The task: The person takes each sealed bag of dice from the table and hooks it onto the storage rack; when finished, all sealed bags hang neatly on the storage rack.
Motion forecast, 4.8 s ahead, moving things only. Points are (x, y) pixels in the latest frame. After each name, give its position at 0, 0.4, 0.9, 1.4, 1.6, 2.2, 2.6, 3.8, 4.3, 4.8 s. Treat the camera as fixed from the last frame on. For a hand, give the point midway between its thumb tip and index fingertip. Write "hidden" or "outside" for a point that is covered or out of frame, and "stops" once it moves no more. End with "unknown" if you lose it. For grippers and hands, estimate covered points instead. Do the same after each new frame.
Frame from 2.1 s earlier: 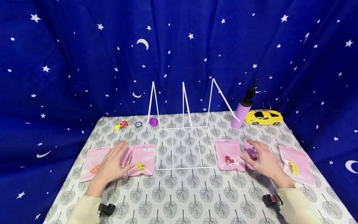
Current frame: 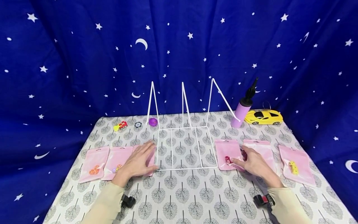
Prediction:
pink sealed bag of red dice: (229, 155) (229, 155) (228, 155) (227, 155) (228, 155) (227, 153) (228, 151) (233, 147) (234, 147) (237, 149)
right hand: (242, 152) (241, 152) (240, 153) (240, 153) (241, 153) (239, 153) (240, 153) (246, 153) (250, 154) (251, 157)

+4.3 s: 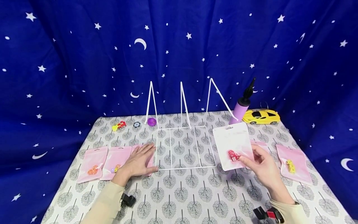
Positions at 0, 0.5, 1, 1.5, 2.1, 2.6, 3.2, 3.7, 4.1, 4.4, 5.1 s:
pink sealed bag of red dice: (233, 146) (235, 148) (239, 148) (243, 145) (238, 137) (230, 128) (227, 120) (224, 114) (222, 112) (221, 110) (218, 104)
right hand: (248, 153) (249, 156) (252, 157) (253, 155) (248, 146) (242, 136) (237, 126) (234, 122) (232, 120) (231, 119) (227, 113)

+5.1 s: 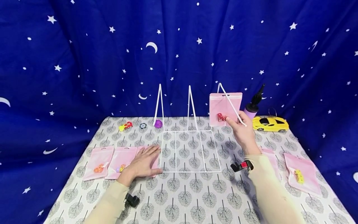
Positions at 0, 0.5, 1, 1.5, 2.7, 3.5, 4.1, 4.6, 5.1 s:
right hand: (234, 118) (237, 118) (234, 117) (233, 123) (254, 139) (265, 147) (272, 152) (275, 155) (276, 158)

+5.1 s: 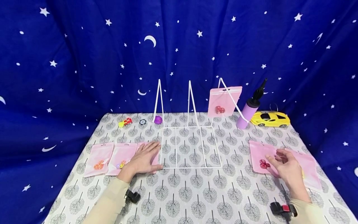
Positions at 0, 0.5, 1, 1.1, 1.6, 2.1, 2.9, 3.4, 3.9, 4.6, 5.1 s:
pink sealed bag of red dice: (264, 158) (264, 158) (263, 157) (263, 157) (262, 157) (261, 157) (258, 156) (256, 154) (255, 152) (254, 150) (253, 149)
right hand: (277, 154) (279, 155) (279, 155) (278, 156) (276, 156) (275, 156) (272, 156) (268, 155) (267, 153) stops

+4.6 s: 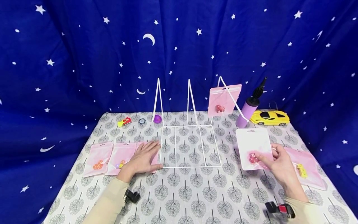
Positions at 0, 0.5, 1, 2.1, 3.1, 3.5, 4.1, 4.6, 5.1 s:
pink sealed bag of red dice: (254, 149) (253, 148) (252, 147) (254, 147) (251, 142) (246, 139) (241, 131) (237, 124) (233, 119)
right hand: (267, 151) (266, 150) (265, 148) (270, 149) (266, 144) (261, 143) (254, 134) (248, 127) (244, 121)

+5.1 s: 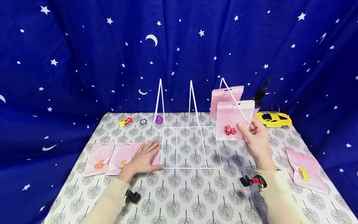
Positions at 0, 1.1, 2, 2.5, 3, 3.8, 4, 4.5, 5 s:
pink sealed bag of red dice: (234, 120) (230, 111) (228, 107) stops
right hand: (245, 123) (240, 114) (237, 114) (237, 118) (238, 122) (262, 130) (271, 131) (293, 138) (302, 148)

